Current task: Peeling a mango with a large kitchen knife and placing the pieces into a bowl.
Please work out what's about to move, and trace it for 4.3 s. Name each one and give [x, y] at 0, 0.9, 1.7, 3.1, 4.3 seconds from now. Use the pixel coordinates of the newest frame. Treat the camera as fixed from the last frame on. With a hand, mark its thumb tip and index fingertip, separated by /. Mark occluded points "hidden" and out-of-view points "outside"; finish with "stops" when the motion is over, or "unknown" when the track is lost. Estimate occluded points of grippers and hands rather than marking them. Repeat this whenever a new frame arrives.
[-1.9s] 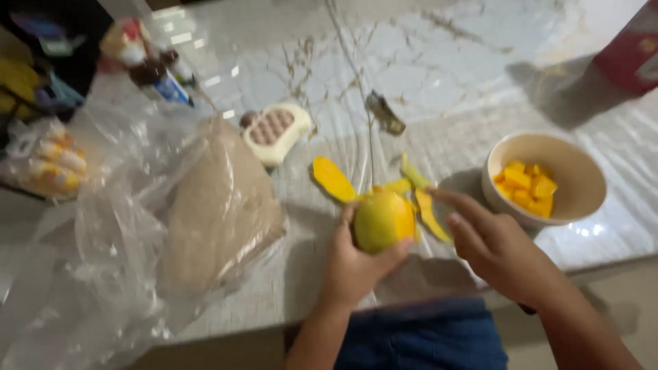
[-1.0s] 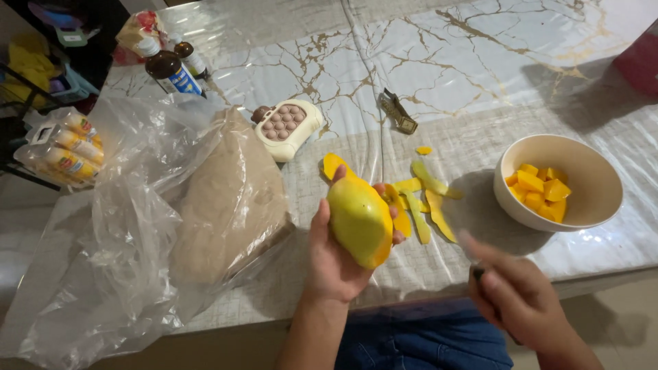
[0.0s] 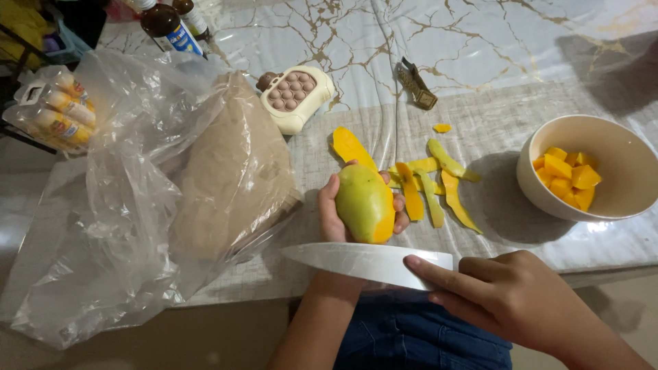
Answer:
mango: [365, 203] [370, 204] [380, 206] [382, 214] [394, 225]
large kitchen knife with black handle: [413, 269] [413, 263] [404, 253] [434, 241] [431, 230]
strip of mango peel: hidden hidden hidden [397, 228] [417, 235]
left hand: [331, 176]/[361, 163] [334, 181]/[364, 165] [349, 179]/[383, 168] [351, 183]/[388, 169] [362, 189]/[401, 174]
right hand: [441, 304]/[413, 263] [445, 293]/[415, 256] [426, 285]/[399, 247] [455, 269]/[442, 236] [458, 262]/[446, 226]

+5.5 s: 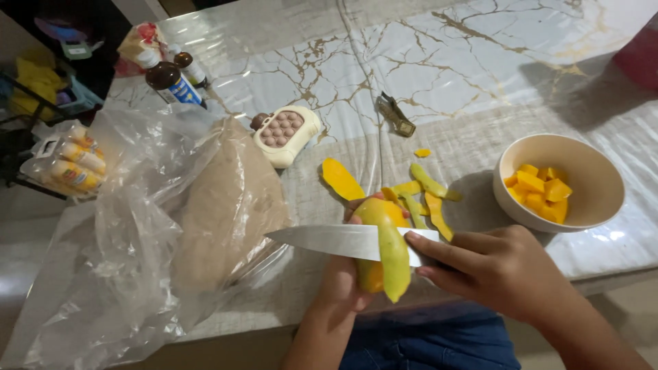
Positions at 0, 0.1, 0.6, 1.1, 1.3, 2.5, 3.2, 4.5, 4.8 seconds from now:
mango: [379, 245] [381, 246] [381, 249] [359, 237] [361, 235] [360, 236] [363, 239] stops
large kitchen knife with black handle: [401, 245] [391, 243] [405, 197] [449, 230] [451, 216] [406, 291] [387, 287] stops
strip of mango peel: [394, 262] [390, 263] [397, 204] [441, 207] [441, 212] stops
left hand: [352, 216]/[379, 197] [355, 213]/[382, 200] [355, 220]/[391, 208] [327, 208]/[368, 203] [328, 213]/[370, 204] [327, 206]/[367, 205] [338, 211]/[373, 209] [343, 229]/[366, 204] [344, 229]/[365, 204]
right hand: [425, 274]/[412, 237] [420, 272]/[404, 234] [425, 223]/[421, 193] [453, 225]/[441, 192] [467, 215]/[441, 201] [429, 315]/[395, 289] [418, 311]/[386, 285] [411, 319]/[385, 290] [420, 315]/[398, 284]

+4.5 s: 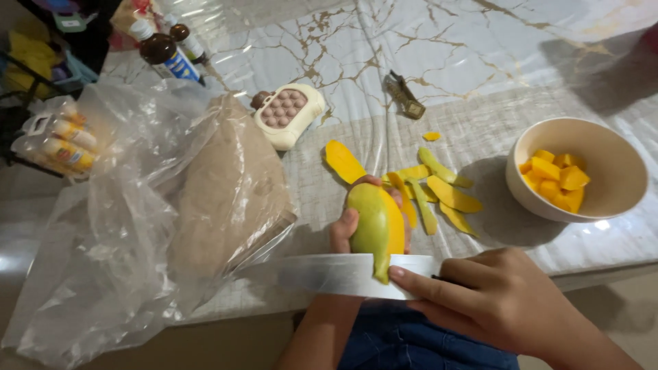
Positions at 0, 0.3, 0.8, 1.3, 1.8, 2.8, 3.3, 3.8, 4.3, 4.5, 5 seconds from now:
mango: [375, 222] [374, 223] [378, 230] [379, 230] [384, 233] [389, 219] [387, 227] [388, 229] [392, 236] [384, 229] [365, 221]
large kitchen knife with black handle: [391, 276] [395, 273] [392, 267] [399, 263] [399, 256] [401, 245] [392, 239] [388, 238] [389, 234] [415, 179] [452, 190]
strip of mango peel: [381, 264] [383, 261] [391, 264] [385, 268] [382, 254] [384, 252] [387, 256] [388, 258] [404, 272] [418, 206] [425, 181]
left hand: [349, 212]/[374, 186] [350, 212]/[372, 186] [356, 220]/[380, 192] [348, 225]/[380, 178] [359, 193]/[395, 191] [363, 194]/[397, 174] [357, 205]/[394, 178] [352, 200]/[394, 179] [377, 212]/[398, 183] [358, 208]/[384, 186] [332, 190]/[379, 180]
right hand: [418, 307]/[393, 276] [428, 303]/[406, 271] [429, 296]/[411, 263] [438, 294]/[422, 259] [439, 284]/[417, 248] [427, 278]/[410, 242] [424, 275]/[405, 238] [418, 274]/[405, 235] [427, 276]/[416, 232] [439, 218]/[436, 179] [441, 205]/[438, 160]

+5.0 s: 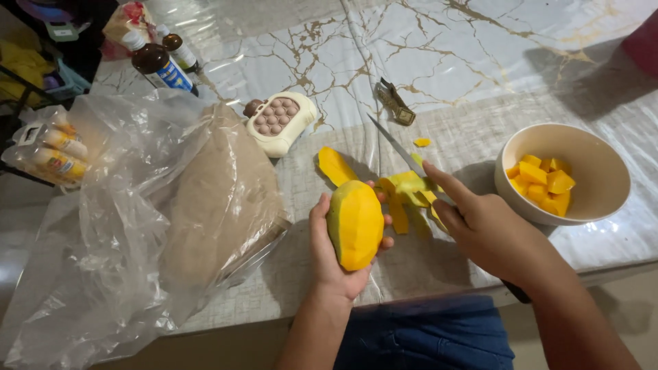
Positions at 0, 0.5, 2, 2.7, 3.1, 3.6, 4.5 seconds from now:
large kitchen knife with black handle: [440, 193] [440, 192] [407, 282] [388, 277] [384, 272] [378, 271] [377, 259]
strip of mango peel: [413, 185] [428, 201] stops
left hand: [322, 196]/[368, 185] [374, 223]/[367, 185] [325, 188]/[356, 196] [338, 193]/[351, 186] [332, 195]/[350, 193] [336, 191]/[358, 199] [337, 198]/[350, 188]
right hand: [430, 209]/[426, 164] [450, 215]/[434, 173] [423, 310]/[393, 278] [415, 300]/[379, 267] [410, 301]/[375, 267] [403, 296]/[374, 268] [400, 284]/[374, 254]

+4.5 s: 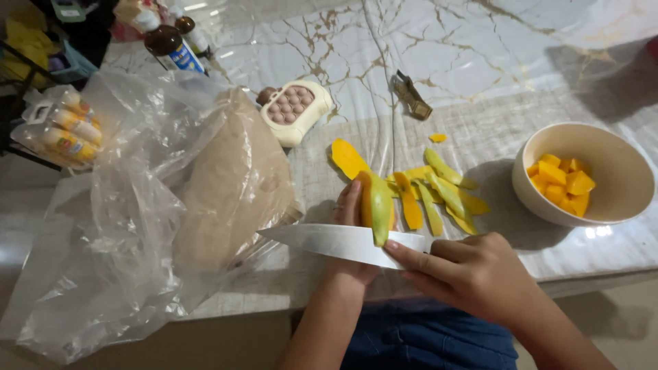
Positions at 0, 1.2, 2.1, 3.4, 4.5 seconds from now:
mango: [376, 211] [375, 210] [377, 219] [392, 186] [398, 193]
large kitchen knife with black handle: [393, 250] [397, 233] [402, 225] [430, 190] [427, 208]
long strip of mango peel: [380, 218] [382, 208] [399, 218] [425, 192] [433, 215]
left hand: [351, 187]/[364, 178] [352, 186]/[363, 176] [356, 193]/[358, 176] [371, 147]/[388, 143] [394, 150]/[406, 147]
right hand: [414, 276]/[390, 244] [412, 262]/[403, 230] [423, 258]/[413, 223] [442, 222]/[442, 183] [459, 255]/[452, 209]

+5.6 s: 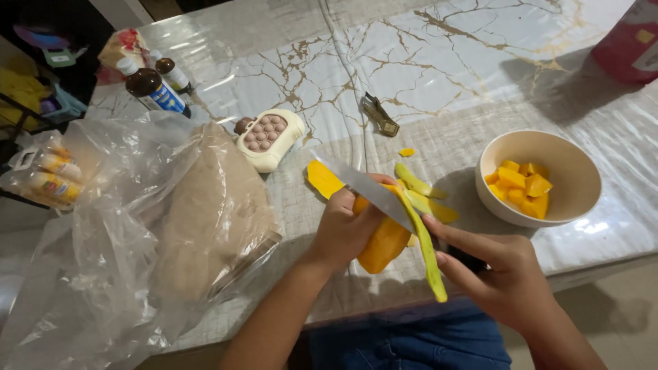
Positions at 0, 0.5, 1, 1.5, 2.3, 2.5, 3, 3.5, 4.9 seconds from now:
mango: [383, 228] [387, 231] [394, 235] [390, 233] [388, 213] [391, 213] [393, 211] [392, 215] [355, 188]
large kitchen knife with black handle: [408, 218] [409, 208] [419, 208] [420, 201] [430, 196] [433, 195] [433, 191] [441, 185] [410, 222]
long strip of mango peel: [428, 250] [448, 252] [480, 240] [487, 248] [480, 221] hidden hidden hidden hidden
left hand: [388, 199]/[395, 188] [397, 206]/[400, 193] [405, 227]/[402, 196] [408, 218]/[393, 197] [407, 232]/[395, 192] [404, 236]/[393, 194] [415, 242]/[406, 184] [400, 239]/[407, 199] [389, 221]/[348, 148]
right hand: [442, 259]/[431, 220] [434, 248]/[423, 217] [443, 239]/[429, 196] [444, 222]/[432, 244] [454, 212]/[453, 263] [461, 197]/[467, 258] [460, 194]/[468, 253] [474, 209]/[467, 259] [400, 217]/[376, 194]

